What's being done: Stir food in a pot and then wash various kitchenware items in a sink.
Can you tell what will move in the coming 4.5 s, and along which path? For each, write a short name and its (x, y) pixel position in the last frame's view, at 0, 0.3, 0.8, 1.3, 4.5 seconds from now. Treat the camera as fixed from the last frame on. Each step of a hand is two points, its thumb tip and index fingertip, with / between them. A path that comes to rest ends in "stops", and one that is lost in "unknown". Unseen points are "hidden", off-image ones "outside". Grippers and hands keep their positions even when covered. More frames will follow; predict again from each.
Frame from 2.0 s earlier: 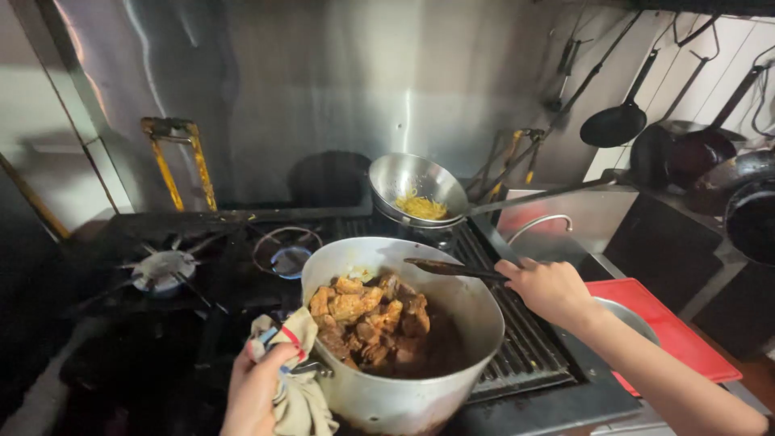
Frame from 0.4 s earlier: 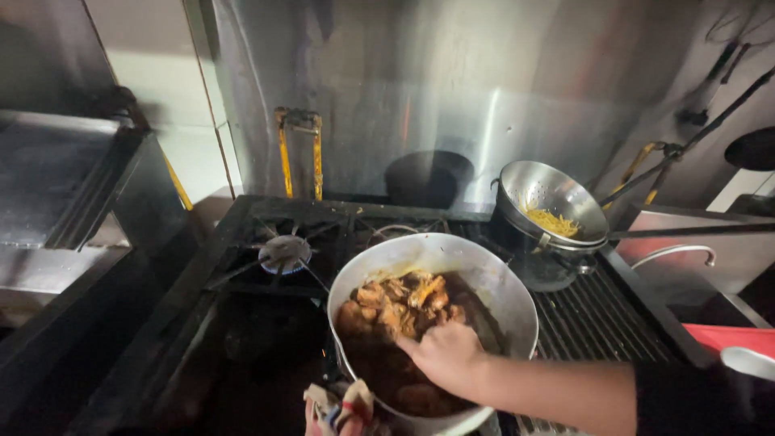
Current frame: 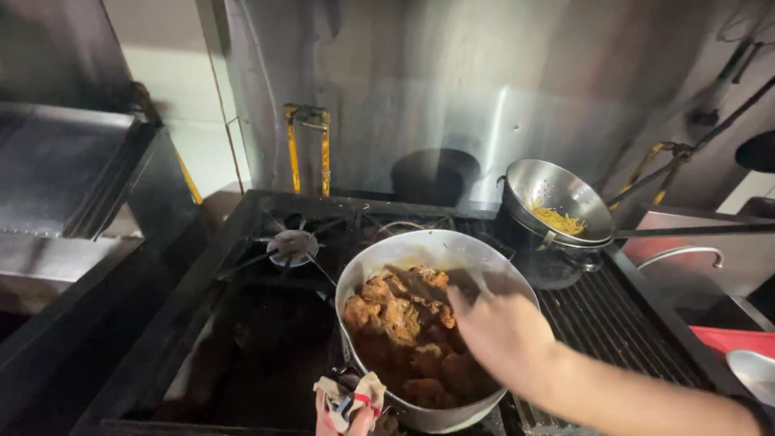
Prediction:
large aluminium cooking pot: (434, 327) (441, 313) (441, 322) (441, 332) (448, 323)
long dark stirring spoon: (430, 291) (436, 271) (441, 251) (443, 325) (447, 350)
beige cloth with red stripes: (351, 400) (367, 390) (370, 398) (373, 406) (349, 376)
left hand: (350, 403)/(365, 381) (381, 398)/(355, 365) unknown
right hand: (478, 326)/(458, 296) (426, 363)/(414, 333) (474, 235)/(476, 235) (478, 326)/(474, 326) (459, 338)/(482, 359)

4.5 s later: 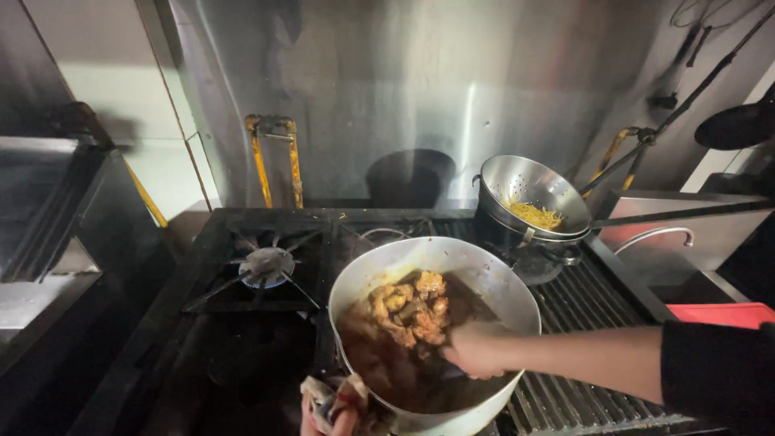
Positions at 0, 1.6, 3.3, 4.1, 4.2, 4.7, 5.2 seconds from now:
long dark stirring spoon: (436, 361) (484, 339) hidden hidden hidden hidden hidden
beige cloth with red stripes: (337, 403) (261, 402) hidden hidden hidden hidden hidden
left hand: (347, 414)/(338, 397) (452, 431)/(426, 410) outside outside outside outside outside
right hand: (446, 347)/(472, 365) (549, 391)/(526, 345) outside outside outside outside outside

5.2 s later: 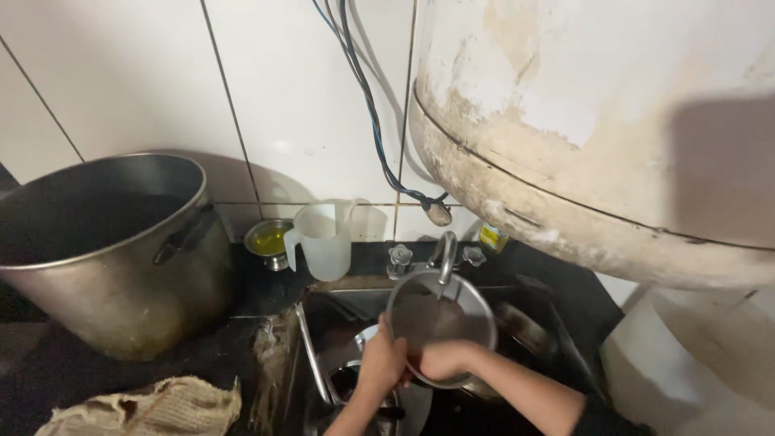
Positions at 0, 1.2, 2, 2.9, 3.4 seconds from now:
small metal bowl: (441, 327) (447, 336) (411, 324) (450, 350) (440, 336)
left hand: (396, 346)/(387, 317) (396, 332)/(411, 319) (377, 292)/(374, 289) (406, 354)/(394, 353) (401, 349)/(400, 340)
right hand: (409, 371)/(408, 382) (489, 379)/(496, 366) (446, 352)/(436, 331) (477, 365)/(484, 359) (489, 340)/(504, 321)

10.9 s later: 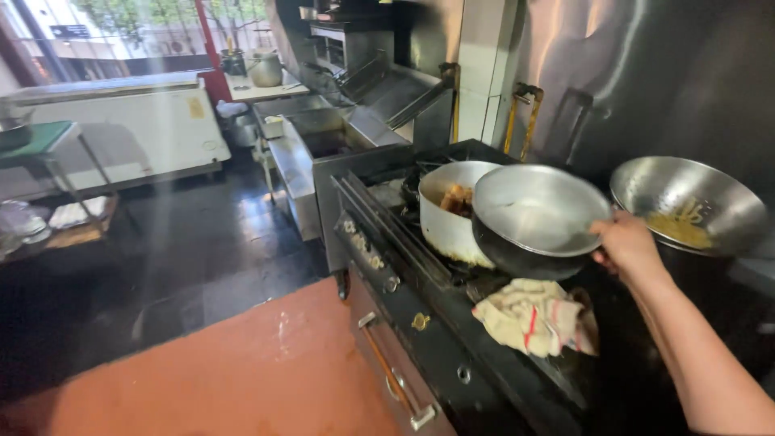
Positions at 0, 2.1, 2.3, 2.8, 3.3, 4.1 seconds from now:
large aluminium cooking pot: (458, 212) (458, 212) (458, 212) (458, 212) (458, 212) (524, 226)
long dark stirring spoon: hidden (652, 401) (652, 401) (681, 416) (553, 174) (470, 135)
beige cloth with red stripes: (535, 317) (535, 317) (568, 302) (574, 316) (432, 169) (440, 200)
small metal bowl: (540, 222) outside outside outside stops
right hand: (595, 228)/(591, 230) outside outside outside (628, 280)/(626, 256) (557, 233)/(538, 224)

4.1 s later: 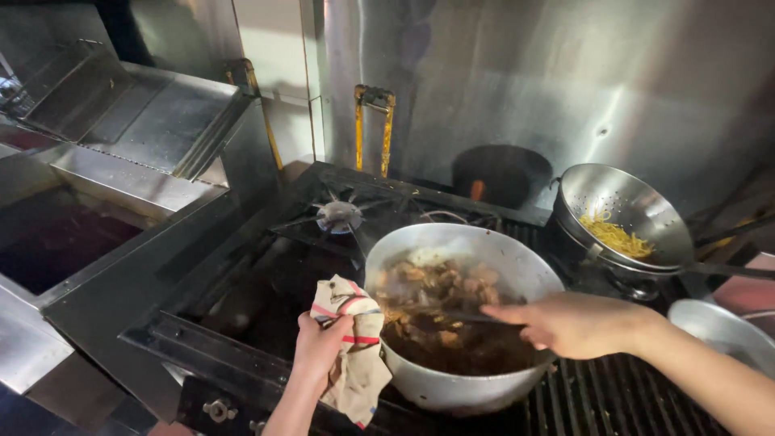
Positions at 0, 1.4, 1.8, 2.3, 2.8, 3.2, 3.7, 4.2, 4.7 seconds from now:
long dark stirring spoon: (460, 316) (447, 319) (463, 359) (438, 284) (458, 273) (508, 315) (433, 298) (487, 266) (541, 301)
beige cloth with red stripes: (351, 345) (373, 356) (370, 357) (374, 354) (374, 359) (368, 354) stops
left hand: (347, 319)/(339, 313) (364, 333)/(350, 322) (363, 332)/(344, 325) (367, 329)/(345, 324) (365, 333)/(346, 327) (357, 326)/(336, 321) stops
right hand: (534, 332)/(489, 314) (482, 301)/(460, 290) (501, 343)/(468, 341) (465, 283)/(466, 286) (481, 273)/(491, 260) (566, 299)/(534, 289) (446, 299)/(442, 291) (524, 264)/(508, 255) (555, 285)/(532, 290)

